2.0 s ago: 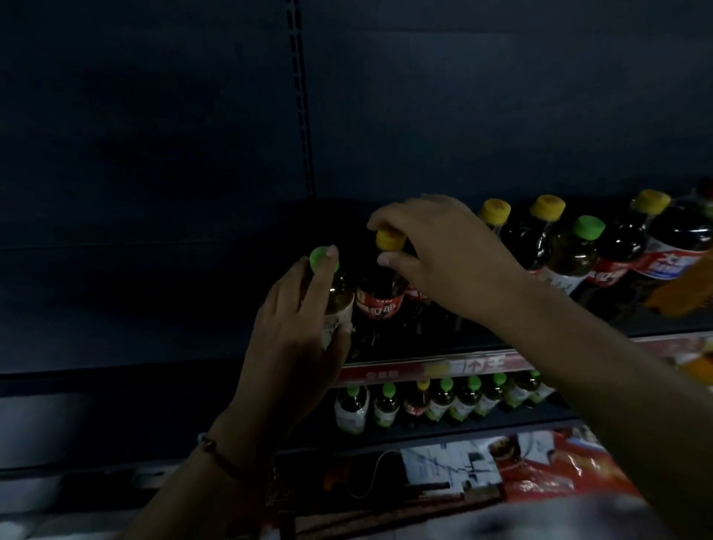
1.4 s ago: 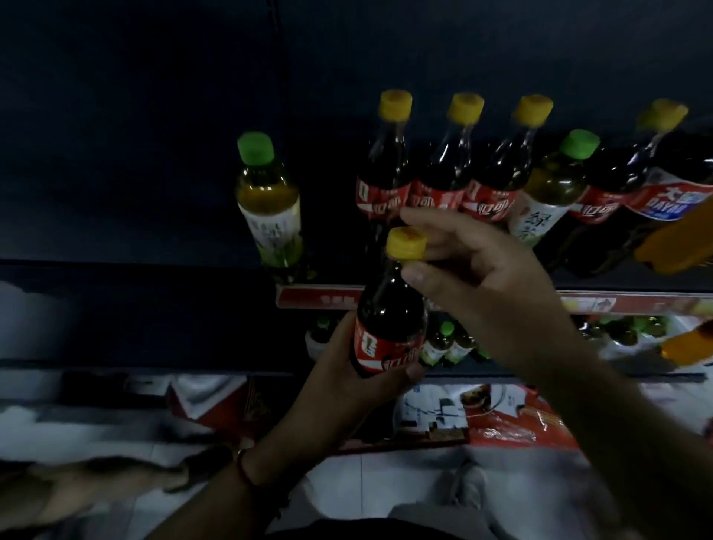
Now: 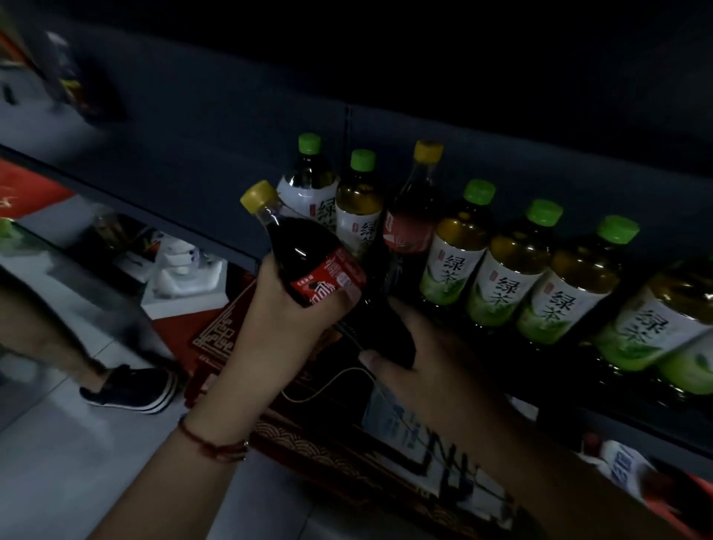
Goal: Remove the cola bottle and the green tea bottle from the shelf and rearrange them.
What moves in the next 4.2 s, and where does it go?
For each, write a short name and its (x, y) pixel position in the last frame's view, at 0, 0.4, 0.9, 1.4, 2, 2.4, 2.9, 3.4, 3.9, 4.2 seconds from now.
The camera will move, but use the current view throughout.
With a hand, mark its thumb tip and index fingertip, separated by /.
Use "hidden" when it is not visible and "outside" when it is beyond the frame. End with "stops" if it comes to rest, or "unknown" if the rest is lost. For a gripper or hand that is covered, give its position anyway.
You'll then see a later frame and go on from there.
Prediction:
small cola bottle with yellow cap: (329, 284) (350, 293) (361, 307) (422, 290) (458, 258) (468, 253) (459, 252) stops
green tea bottle with green cap: (455, 254) (455, 254) (456, 284) outside outside outside outside (265, 450) hidden hidden
left hand: (357, 293)/(327, 253) (392, 326)/(340, 254) (409, 352)/(361, 265) (459, 334)/(437, 255) (494, 278)/(474, 209) (486, 297)/(472, 240) outside/(499, 507) (243, 488)/(255, 416) unknown
right hand: (360, 353)/(380, 287) (463, 219)/(480, 150) (463, 255)/(466, 228) (619, 505)/(603, 458) outside/(636, 502) (667, 537)/(657, 495) outside outside/(286, 460) unknown

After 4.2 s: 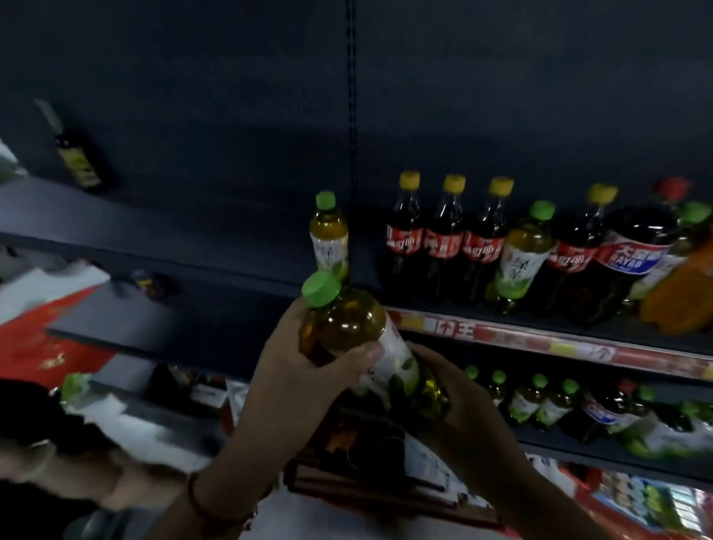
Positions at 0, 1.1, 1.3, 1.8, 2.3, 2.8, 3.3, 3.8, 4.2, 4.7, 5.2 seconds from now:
small cola bottle with yellow cap: (404, 236) (404, 236) (404, 236) (404, 236) (405, 253) (422, 336) (460, 393) (435, 426) (482, 480) (485, 482) (453, 441)
green tea bottle with green cap: (373, 351) (375, 243) (374, 249) (374, 250) (368, 245) stops
left hand: (379, 356)/(360, 311) (389, 247)/(373, 185) (377, 255)/(371, 192) (361, 256)/(371, 195) (374, 249)/(378, 191) (439, 359)/(429, 309) (476, 377)/(450, 368) (444, 432)/(428, 411) (493, 484)/(464, 454) (508, 492)/(471, 457) (414, 393)/(392, 361)
right hand: (385, 408)/(392, 347) (351, 288)/(364, 243) (358, 284)/(368, 241) (393, 195)/(400, 152) (408, 215)/(403, 193) (421, 294)/(409, 265) (492, 442)/(487, 403) (454, 466)/(456, 425) (491, 513)/(495, 479) (483, 511)/(486, 471) (445, 484)/(440, 434)

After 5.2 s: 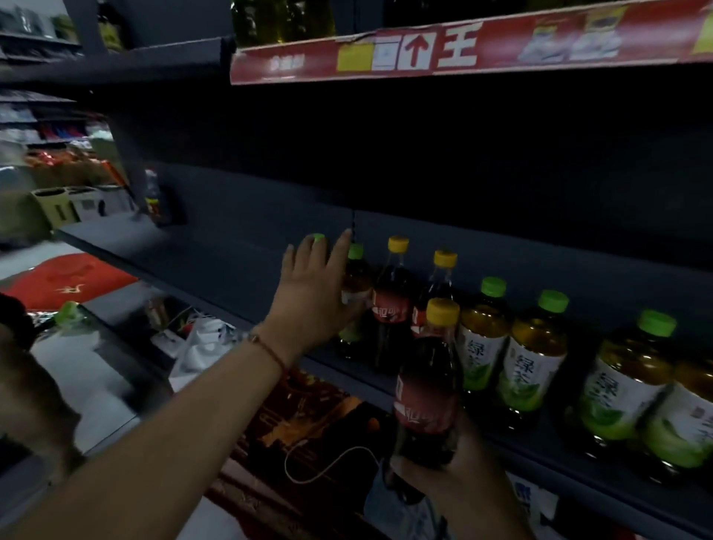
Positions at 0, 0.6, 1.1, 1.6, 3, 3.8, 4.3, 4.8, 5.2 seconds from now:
small cola bottle with yellow cap: (428, 399) (403, 376) (366, 308) (347, 294) (349, 279) stops
green tea bottle with green cap: (354, 303) (351, 318) (234, 426) (204, 415) (337, 120) outside outside stops
left hand: (373, 297)/(344, 228) (371, 321)/(349, 285) (250, 412)/(197, 364) (203, 392)/(141, 352) outside outside outside outside outside
right hand: (381, 480)/(413, 402) (382, 436)/(405, 391) (327, 363)/(359, 333) (321, 334)/(351, 316) (334, 264)/(373, 149) outside outside outside unknown

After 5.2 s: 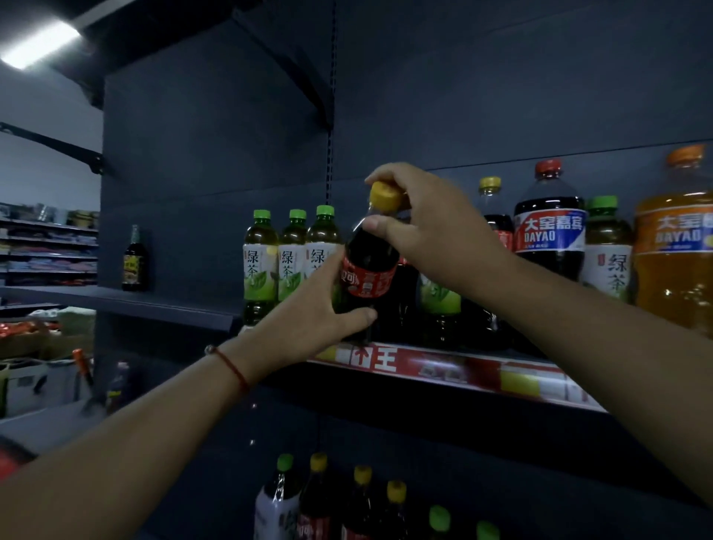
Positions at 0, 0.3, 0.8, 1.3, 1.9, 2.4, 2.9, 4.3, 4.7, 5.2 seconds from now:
small cola bottle with yellow cap: (368, 271) (388, 347) outside outside outside outside outside outside outside outside
green tea bottle with green cap: (439, 523) (439, 523) (439, 523) (439, 523) (439, 523) (439, 523) outside outside outside (340, 531)
left hand: (380, 310)/(371, 256) (422, 390)/(388, 320) outside outside outside outside/(449, 495) outside outside outside outside/(284, 481)
right hand: (361, 219)/(364, 181) (411, 263)/(417, 229) outside outside outside outside outside outside outside outside

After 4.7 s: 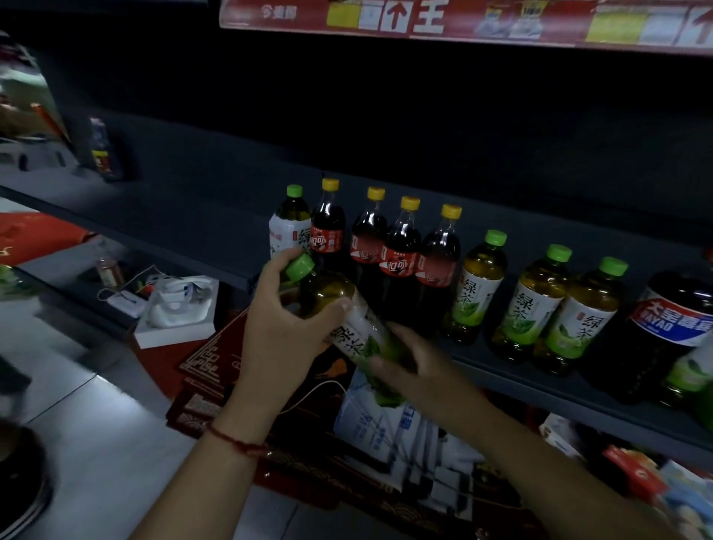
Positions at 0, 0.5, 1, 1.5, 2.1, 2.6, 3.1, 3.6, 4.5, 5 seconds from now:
small cola bottle with yellow cap: outside outside outside outside outside outside outside (348, 228) (435, 363) (543, 343)
green tea bottle with green cap: (349, 328) (358, 213) outside outside outside outside stops
left hand: (345, 304)/(311, 251) (363, 146)/(313, 71) outside outside outside outside outside (376, 195)/(361, 209) (432, 349)/(425, 348) (520, 276)/(504, 207)
right hand: (366, 355)/(371, 319) (371, 274)/(381, 227) outside outside outside outside unknown

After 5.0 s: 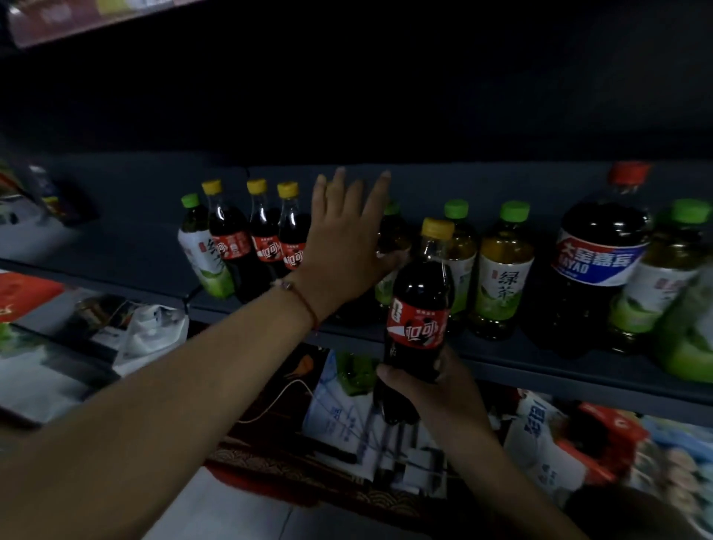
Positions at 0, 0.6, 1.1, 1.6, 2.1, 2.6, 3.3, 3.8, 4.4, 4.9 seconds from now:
small cola bottle with yellow cap: (418, 323) (477, 311) (402, 289) (379, 260) (357, 187) stops
green tea bottle with green cap: (390, 262) (401, 279) (293, 351) (268, 357) (256, 362) (92, 181) outside outside outside outside
left hand: (406, 247)/(375, 172) (418, 284)/(384, 229) (294, 323)/(250, 292) (253, 324)/(240, 315) (232, 323)/(226, 318) (6, 73)/outside outside outside outside unknown
right hand: (377, 367)/(402, 331) (422, 349)/(445, 327) (386, 328)/(403, 305) (369, 292)/(393, 271) (286, 390)/(320, 329) (166, 319)/(194, 186) outside outside unknown

